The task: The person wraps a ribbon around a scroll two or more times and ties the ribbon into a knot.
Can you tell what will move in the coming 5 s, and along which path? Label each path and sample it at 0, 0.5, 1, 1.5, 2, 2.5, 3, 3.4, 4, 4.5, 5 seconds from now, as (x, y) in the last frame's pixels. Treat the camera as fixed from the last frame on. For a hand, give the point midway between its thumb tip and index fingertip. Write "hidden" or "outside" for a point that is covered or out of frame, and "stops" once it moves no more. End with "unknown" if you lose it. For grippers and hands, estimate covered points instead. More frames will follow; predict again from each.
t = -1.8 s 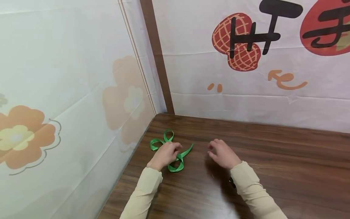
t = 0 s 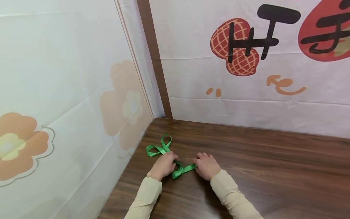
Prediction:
green satin ribbon: (171, 155) (179, 164) (182, 164) (185, 163) (189, 160) (193, 164) (197, 166) (198, 164) (201, 166) (207, 167) (211, 167)
left hand: (169, 163) (169, 164) (169, 165) (169, 161) (172, 157) (172, 159) (170, 161) (169, 157) (165, 159) (164, 159) (161, 157)
right hand: (188, 165) (201, 168) (215, 171) (221, 169) (227, 166) (236, 171) (247, 174) (249, 173) (262, 178) (272, 180) (278, 181)

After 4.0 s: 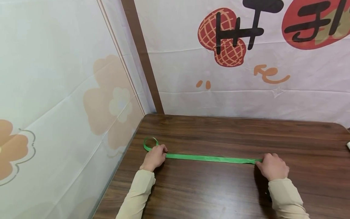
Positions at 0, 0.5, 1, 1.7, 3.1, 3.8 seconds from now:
green satin ribbon: (194, 158) (200, 158) (204, 157) (209, 159) (212, 159) (216, 160)
left hand: (159, 153) (158, 153) (155, 151) (150, 152) (149, 152) (153, 155)
right hand: (251, 164) (260, 165) (265, 166) (272, 167) (287, 169) (292, 168)

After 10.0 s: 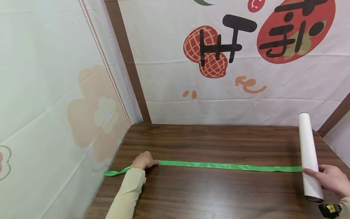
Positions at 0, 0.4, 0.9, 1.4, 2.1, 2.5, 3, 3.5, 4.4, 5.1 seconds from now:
rolled white scroll: (309, 156) (285, 155) (256, 157) (236, 158) (218, 165) (213, 166) (212, 166) stops
right hand: (302, 171) (277, 168) (249, 168) (229, 170) (211, 177) (206, 178) (206, 179) (204, 180) stops

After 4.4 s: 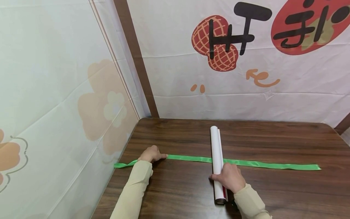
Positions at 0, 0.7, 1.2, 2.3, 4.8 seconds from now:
right hand: (208, 177) (209, 175) (222, 174) (288, 168) (297, 156)

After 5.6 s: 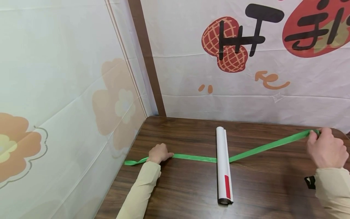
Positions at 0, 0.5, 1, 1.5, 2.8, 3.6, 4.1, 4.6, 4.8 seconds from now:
green satin ribbon: (214, 160) (214, 160) (215, 160) (211, 159) (211, 159) (210, 159) (207, 158) stops
left hand: (162, 156) (164, 156) (177, 147) (201, 140) (170, 125) (152, 127) (147, 131) stops
right hand: (310, 135) (307, 126) (274, 124) (225, 140) (218, 146) (220, 154) (218, 158) stops

